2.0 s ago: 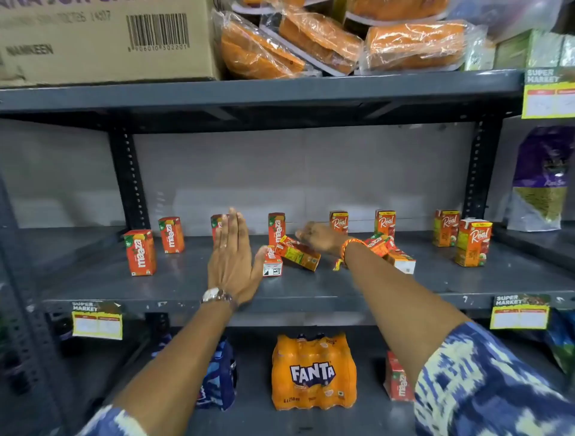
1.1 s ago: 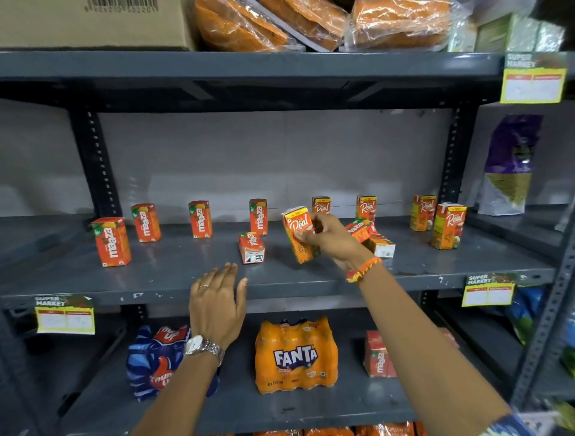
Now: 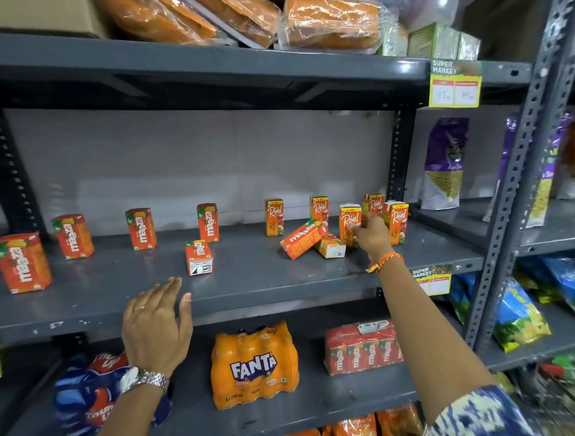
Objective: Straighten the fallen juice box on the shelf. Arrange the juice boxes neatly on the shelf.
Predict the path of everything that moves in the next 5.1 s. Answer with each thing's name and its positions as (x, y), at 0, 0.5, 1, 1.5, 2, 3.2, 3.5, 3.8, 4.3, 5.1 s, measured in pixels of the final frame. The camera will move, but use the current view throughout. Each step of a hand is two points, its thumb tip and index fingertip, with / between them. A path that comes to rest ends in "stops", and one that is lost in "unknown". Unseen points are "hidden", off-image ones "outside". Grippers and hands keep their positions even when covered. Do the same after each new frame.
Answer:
red Maaza juice box: (303, 239) (298, 242) (286, 240) (253, 225) (126, 238) (119, 250) stops
red Maaza juice box: (199, 257) (199, 257) (199, 257) (199, 257) (199, 257) (187, 257) (194, 249) (212, 237) (197, 244) (195, 244)
orange Real juice box: (331, 245) (331, 245) (331, 245) (331, 245) (331, 245) (331, 245) (331, 245) (331, 245) (331, 245) (319, 241)
left hand: (184, 296)/(173, 289) (186, 295)/(173, 288) (186, 298)/(174, 288) (160, 304)/(153, 289) (89, 317)/(90, 300) (92, 316)/(90, 301) (95, 316)/(93, 300) (128, 311)/(120, 294) (160, 308)/(156, 294) (216, 301)/(209, 284)
right hand: (351, 226)/(359, 217) (308, 220)/(322, 231) (298, 220)/(296, 216) (264, 207)/(261, 196) (135, 222)/(132, 212) (175, 255)/(189, 251) (186, 250)/(196, 242) (206, 244)/(211, 232) (194, 253)/(203, 235) (329, 231)/(347, 239)

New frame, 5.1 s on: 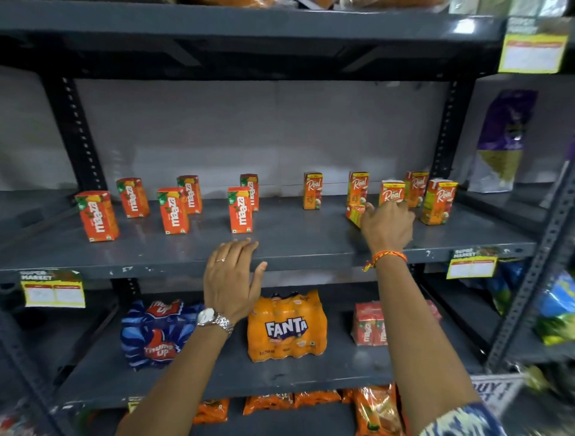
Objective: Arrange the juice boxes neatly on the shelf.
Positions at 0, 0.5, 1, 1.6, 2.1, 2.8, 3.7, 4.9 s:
orange Real juice box: (392, 195) (392, 195) (392, 195) (392, 195) (392, 195) (381, 202) stops
orange Real juice box: (358, 216) (344, 216) (321, 201) (323, 206) stops
right hand: (371, 205)/(388, 215) (346, 211)/(357, 210) (322, 211)/(322, 201) (325, 215)/(328, 204) (328, 214)/(335, 201) (369, 214)/(385, 204) (395, 193)/(418, 190) (387, 211)/(413, 186)

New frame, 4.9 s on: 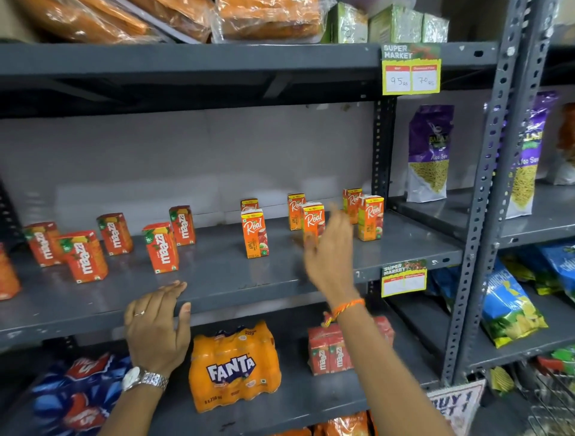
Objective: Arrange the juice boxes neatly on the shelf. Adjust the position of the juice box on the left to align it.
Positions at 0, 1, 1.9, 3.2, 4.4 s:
red Maaza juice box: (84, 256) (84, 256) (83, 257) (96, 256) (96, 255)
red Maaza juice box: (6, 272) (6, 272) (6, 272) (6, 272) outside
left hand: (182, 302)/(179, 287) (177, 258)/(171, 245) (75, 265)/(45, 250) (84, 270)/(83, 259) (20, 284)/outside
right hand: (309, 235)/(333, 208) (224, 294)/(232, 277) stops

